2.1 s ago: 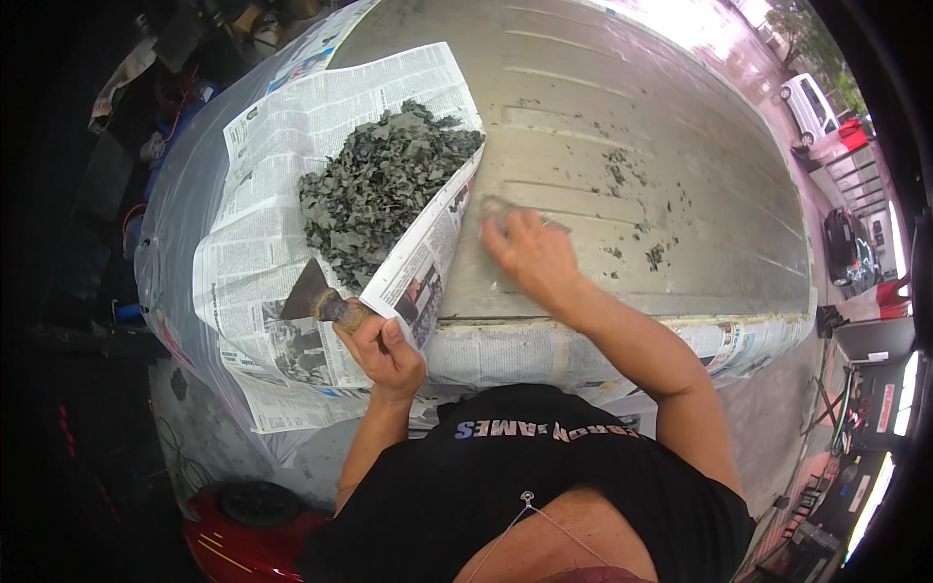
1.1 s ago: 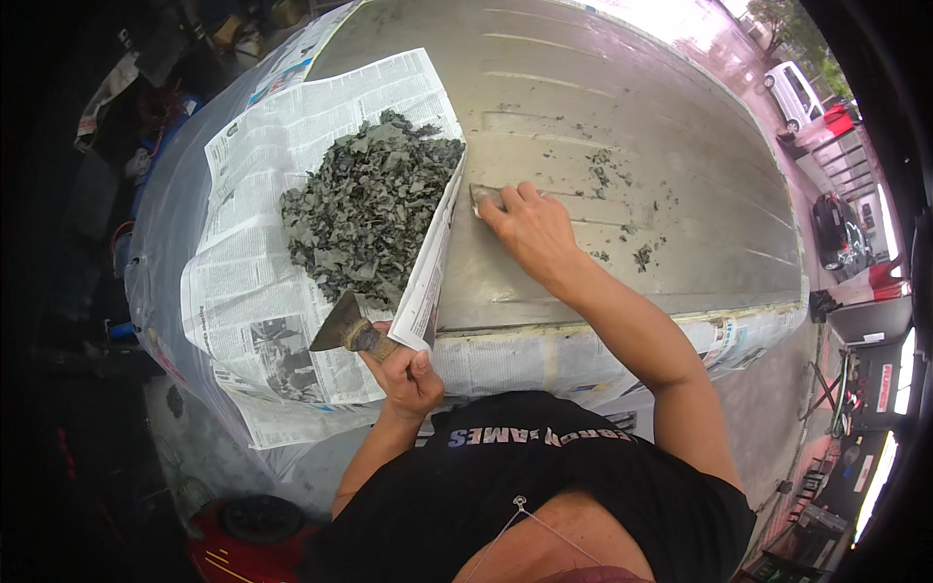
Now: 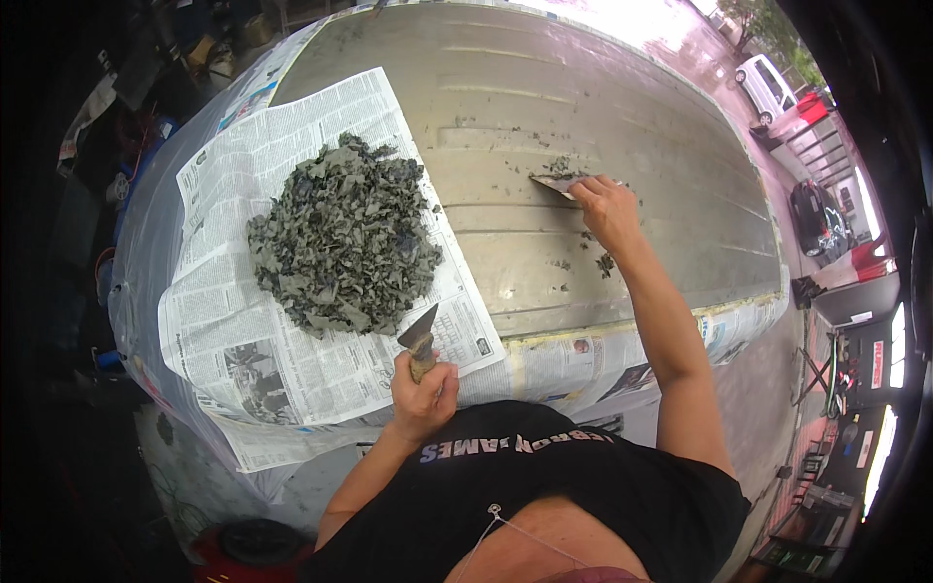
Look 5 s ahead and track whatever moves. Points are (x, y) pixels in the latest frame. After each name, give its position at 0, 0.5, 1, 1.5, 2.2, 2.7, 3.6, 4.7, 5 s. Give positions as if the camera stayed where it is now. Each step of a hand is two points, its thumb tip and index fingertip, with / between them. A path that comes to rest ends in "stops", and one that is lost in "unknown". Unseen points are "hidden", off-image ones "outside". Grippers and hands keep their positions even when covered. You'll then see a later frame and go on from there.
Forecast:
narrow putty knife with wooden handle: (421, 345) (417, 354) (417, 353) (270, 369) (306, 236) (279, 273) (266, 241) (331, 314) (344, 320)
wide metal scraper blade: (569, 187) (563, 176) (568, 166) (411, 184) (375, 250) (376, 219) (355, 213) (673, 224) (637, 194)
left hand: (452, 371)/(450, 364) (443, 370)/(445, 364) (445, 371)/(447, 362) (319, 385)/(274, 387) (287, 252)/(295, 240) (262, 288)/(271, 279) (262, 269)/(253, 245) (350, 348)/(317, 324) (361, 353)/(330, 329)
right hand: (587, 200)/(575, 196) (578, 194)/(568, 189) (570, 184)/(565, 173) (436, 223)/(430, 217) (420, 273)/(424, 273) (421, 257)/(427, 255) (365, 207)/(363, 198) (686, 219)/(693, 211) (644, 185)/(645, 167)

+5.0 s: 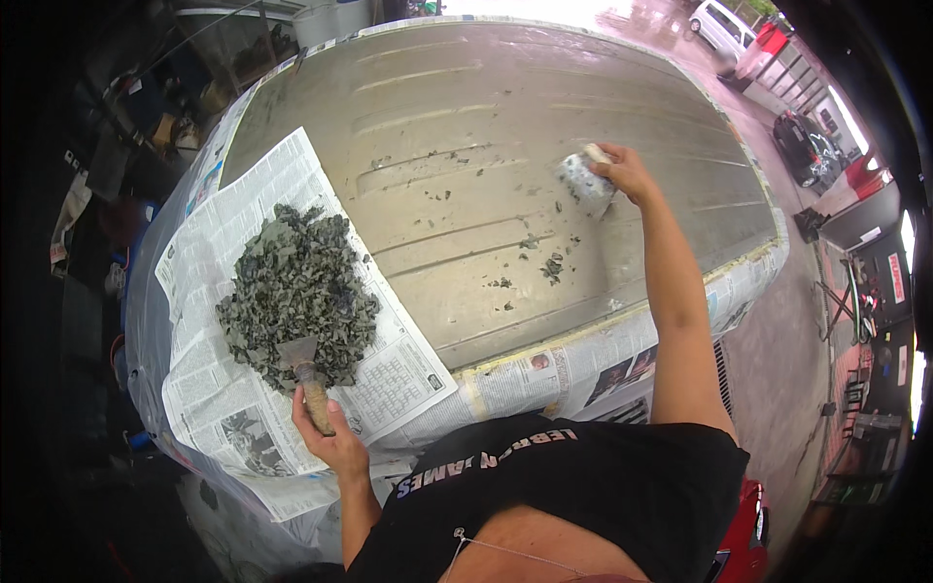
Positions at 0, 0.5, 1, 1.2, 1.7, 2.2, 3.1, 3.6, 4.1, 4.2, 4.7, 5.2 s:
narrow putty knife with wooden handle: (308, 377) (308, 375) (351, 376) (366, 377) (369, 380) stops
wide metal scraper blade: (588, 181) (545, 171) (535, 126) (524, 112) (478, 131) (476, 127) (442, 145) (458, 124) (468, 108) (445, 98) (461, 133) (511, 88)
left hand: (328, 405)/(298, 388) (328, 404)/(298, 387) (373, 405)/(340, 390) (390, 404)/(358, 390) (393, 405)/(360, 392) stops
right hand: (591, 169)/(590, 149) (545, 159)/(535, 140) (539, 112)/(533, 98) (527, 100)/(520, 85) (472, 121)/(456, 113) (476, 111)/(459, 105) (443, 131)/(425, 131) (455, 112)/(446, 109) (467, 101)/(458, 95) (450, 90)/(439, 81) (459, 124)/(451, 118) (514, 79)/(506, 73)

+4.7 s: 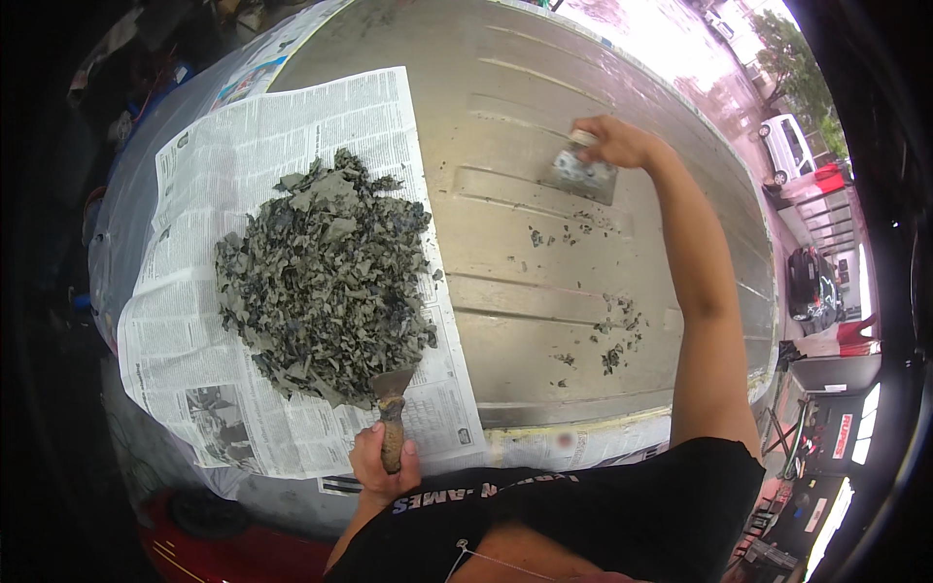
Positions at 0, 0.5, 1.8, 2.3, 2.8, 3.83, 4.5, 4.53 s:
wide metal scraper blade: (580, 171) (643, 149) (628, 142) (682, 207) (630, 116) (627, 129) (658, 153) (654, 151)
right hand: (585, 161)/(577, 149) (651, 144)/(645, 132) (637, 138)/(629, 124) (695, 202)/(688, 183) (650, 130)/(634, 109) (647, 135)/(636, 120) (671, 161)/(665, 142) (666, 159)/(660, 140)

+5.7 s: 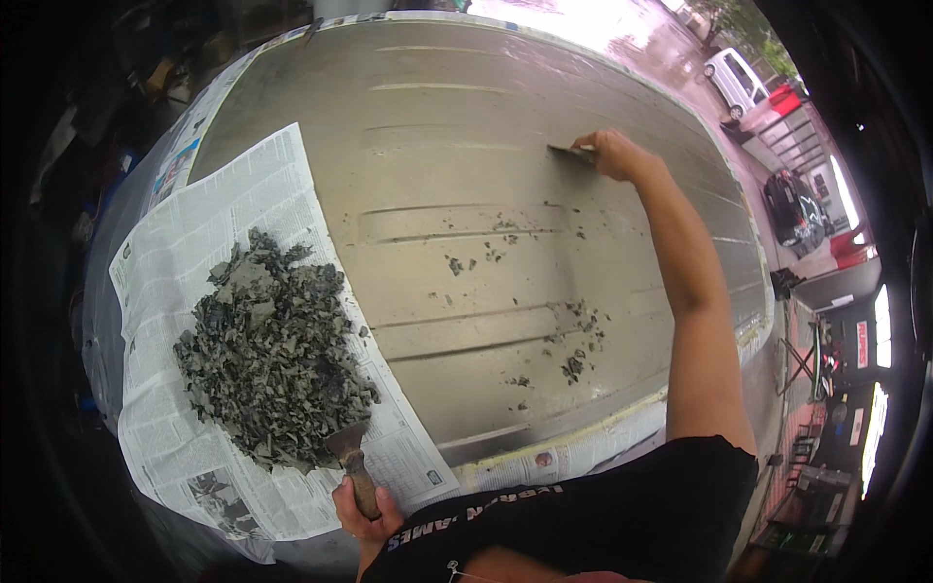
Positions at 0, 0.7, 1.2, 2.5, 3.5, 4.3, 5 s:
wide metal scraper blade: (574, 154) (664, 203) (627, 182) (656, 199) (635, 191) (619, 232) (659, 225)
right hand: (598, 157)/(575, 151) (680, 218)/(670, 198) (647, 191)/(632, 177) (678, 202)/(660, 187) (654, 191)/(639, 182) (641, 225)/(634, 208) (673, 233)/(668, 221)

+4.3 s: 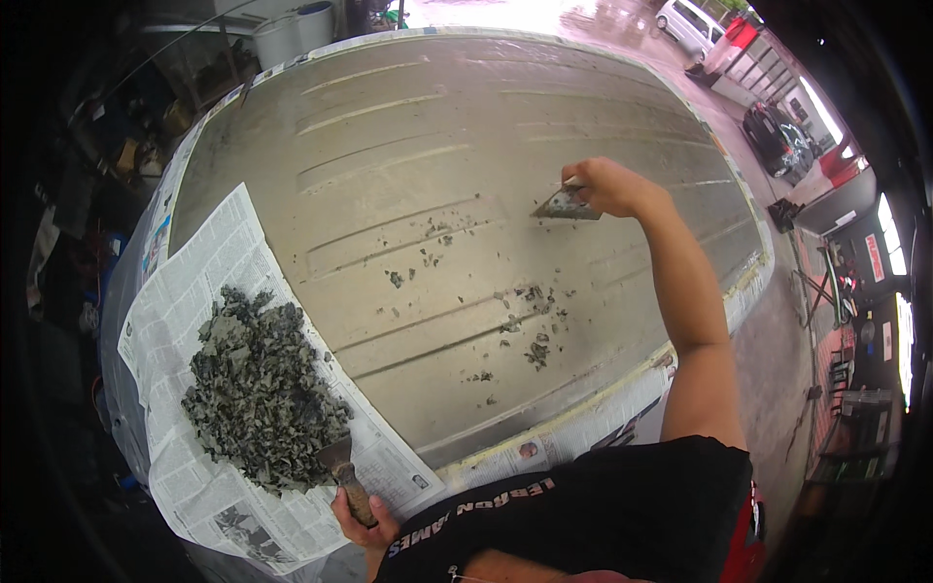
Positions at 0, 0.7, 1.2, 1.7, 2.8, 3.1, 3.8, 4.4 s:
wide metal scraper blade: (566, 204) (608, 186) (592, 184) (595, 203) (605, 193) (605, 193) (578, 196) (641, 216)
right hand: (586, 191)/(575, 175) (624, 191)/(617, 179) (606, 171)/(594, 153) (622, 204)/(612, 194) (627, 194)/(617, 187) (625, 190)/(617, 182) (593, 192)/(588, 177) (657, 205)/(658, 206)

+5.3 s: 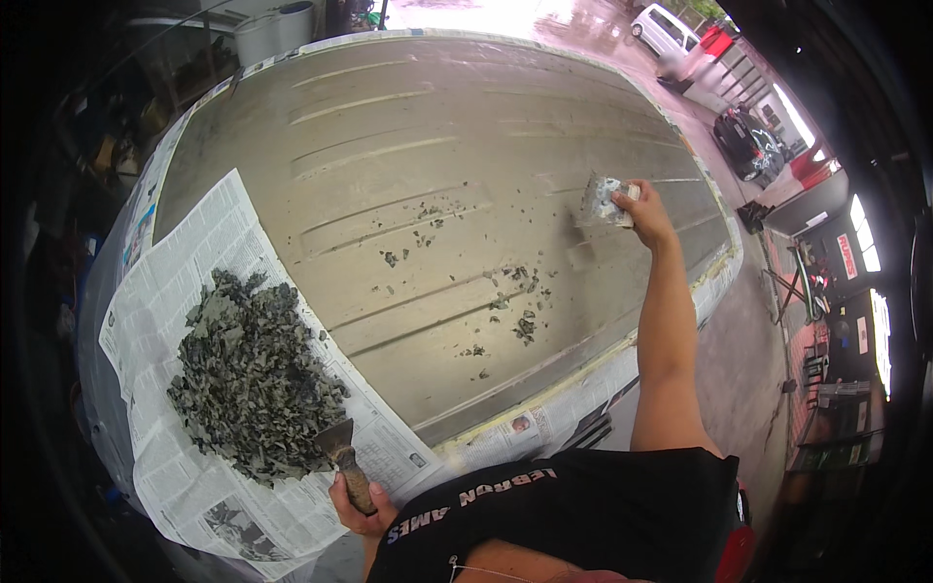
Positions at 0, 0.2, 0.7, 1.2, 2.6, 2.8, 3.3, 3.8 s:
wide metal scraper blade: (606, 203) (601, 203) (559, 183) (510, 159) (356, 219) (448, 206) (392, 227) (392, 248)
right hand: (612, 194)/(620, 184) (607, 200)/(612, 186) (566, 180)/(565, 163) (520, 155)/(504, 140) (388, 197)/(362, 215) (490, 194)/(461, 208) (422, 214)/(388, 226) (427, 237)/(398, 242)

